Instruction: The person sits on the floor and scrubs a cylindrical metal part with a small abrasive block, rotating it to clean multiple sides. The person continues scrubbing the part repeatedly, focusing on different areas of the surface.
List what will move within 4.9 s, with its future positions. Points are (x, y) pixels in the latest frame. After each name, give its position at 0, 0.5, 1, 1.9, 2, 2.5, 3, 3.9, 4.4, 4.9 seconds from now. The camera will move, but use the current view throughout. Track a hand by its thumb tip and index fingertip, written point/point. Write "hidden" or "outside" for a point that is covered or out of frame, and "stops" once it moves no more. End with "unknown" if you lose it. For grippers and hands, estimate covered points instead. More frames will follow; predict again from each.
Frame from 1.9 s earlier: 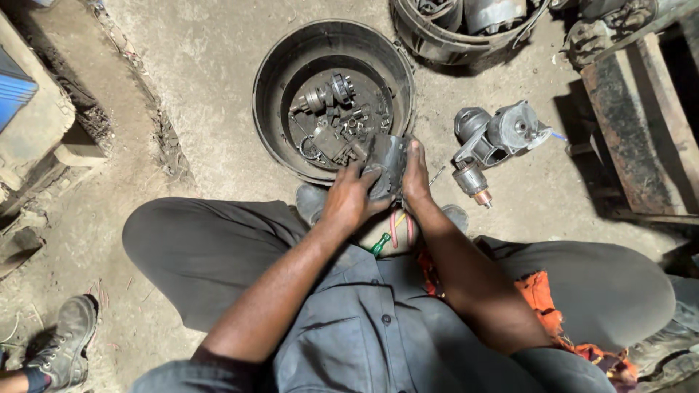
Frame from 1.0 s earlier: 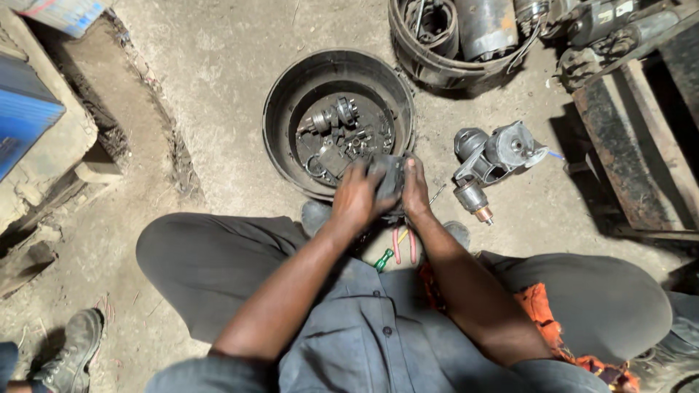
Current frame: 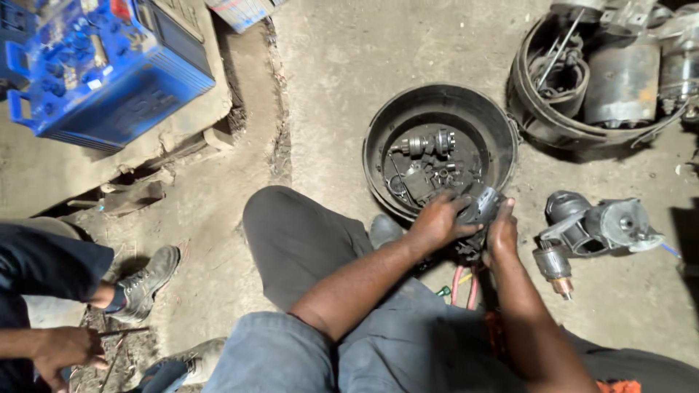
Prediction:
dark cylindrical metal housing: (478, 212) (474, 216) (465, 230) (465, 222) (463, 222) (460, 221) (461, 223) (463, 221) stops
small gray abrasive pad: (463, 203) (463, 212) (451, 223) (465, 200) (455, 215) (448, 226) (449, 209) (445, 211) (447, 211) (446, 230)
left hand: (474, 229)/(466, 197) (470, 237)/(462, 202) (465, 251)/(463, 216) (462, 244)/(466, 208) (463, 246)/(467, 208) (462, 247)/(463, 212) (460, 244)/(458, 208) (451, 248)/(451, 214) (454, 246)/(449, 212) (463, 248)/(457, 214)
right hand: (513, 202)/(488, 207) (484, 201)/(475, 204) (485, 211)/(472, 215) (489, 206)/(483, 203) (491, 204)/(485, 201) (491, 207)/(485, 203) (487, 208)/(481, 203) (496, 206)/(474, 200) (499, 206)/(469, 200) (505, 209)/(474, 203)

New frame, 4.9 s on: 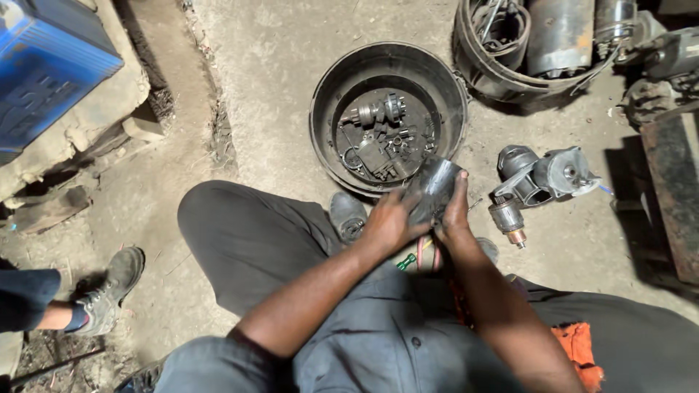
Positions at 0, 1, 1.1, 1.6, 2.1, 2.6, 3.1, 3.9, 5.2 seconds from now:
dark cylindrical metal housing: (434, 191) (439, 184) (438, 184) (447, 180) (441, 187) (443, 180) (442, 181) (435, 177) (442, 179)
small gray abrasive pad: (413, 204) (418, 212) (420, 210) (429, 192) (423, 202) (426, 192) (431, 185) (419, 192) (425, 177)
left hand: (431, 220)/(422, 185) (421, 238)/(419, 203) (424, 235)/(422, 199) (429, 225)/(430, 190) (426, 231)/(430, 195) (426, 225)/(432, 189) (428, 226)/(433, 191) (418, 219)/(427, 188) (425, 219)/(427, 185)
right hand: (469, 174)/(438, 171) (466, 169)/(452, 168) (468, 168)/(451, 167) (476, 172)/(464, 169) (472, 171)/(459, 169) (461, 162)/(466, 165) (461, 161)/(463, 166) (448, 155)/(467, 164) (462, 163)/(465, 160)

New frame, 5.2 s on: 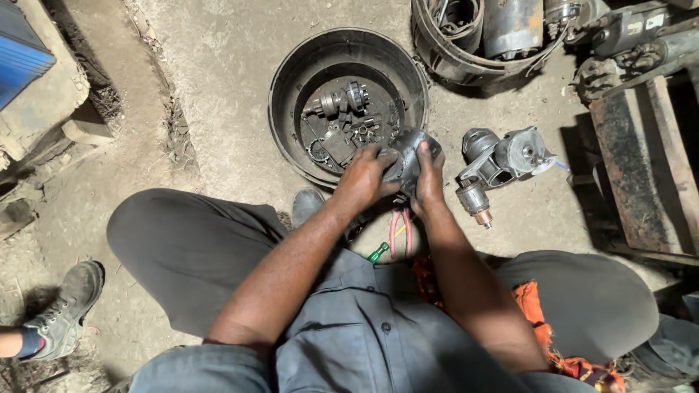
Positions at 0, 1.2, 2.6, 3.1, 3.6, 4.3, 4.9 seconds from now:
small gray abrasive pad: (390, 162) (390, 160) (385, 195) (380, 186) (386, 183) (387, 180) (395, 173)
left hand: (393, 204)/(392, 169) (398, 203)/(396, 168) (392, 206)/(388, 178) (398, 207)/(388, 176) (393, 211)/(391, 175) (398, 218)/(396, 185) (408, 206)/(403, 173)

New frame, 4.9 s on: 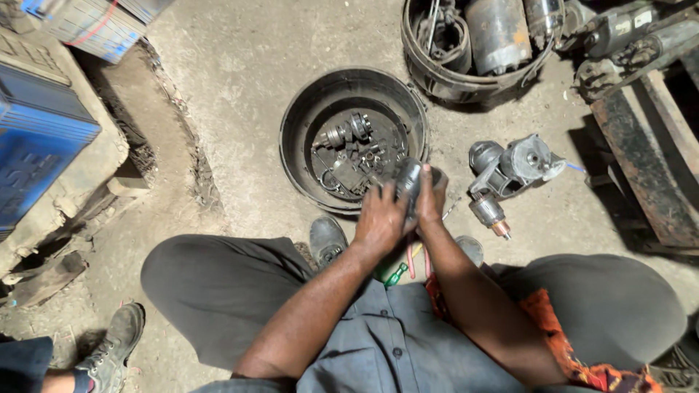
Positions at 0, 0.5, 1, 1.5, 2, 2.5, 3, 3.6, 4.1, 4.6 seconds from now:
small gray abrasive pad: (398, 195) (395, 198) (391, 188) (394, 196) (404, 163) (404, 175) (398, 174) (388, 184) (374, 242) (374, 242)
left hand: (413, 226)/(405, 195) (393, 208)/(399, 191) (399, 219)/(398, 192) (405, 216)/(404, 186) (411, 204)/(410, 174) (409, 202)/(412, 172) (405, 203)/(405, 177) (400, 194)/(393, 174) (330, 116)/(348, 119) (388, 164)/(395, 170)
right hand: (428, 168)/(430, 169) (421, 166)/(431, 166) (425, 166)/(430, 163) (440, 169)/(428, 163) (434, 168)/(427, 165) (430, 166)/(425, 162) (432, 167)/(425, 166) (447, 167)/(434, 171) (452, 154)/(447, 167) (457, 162)/(431, 167)

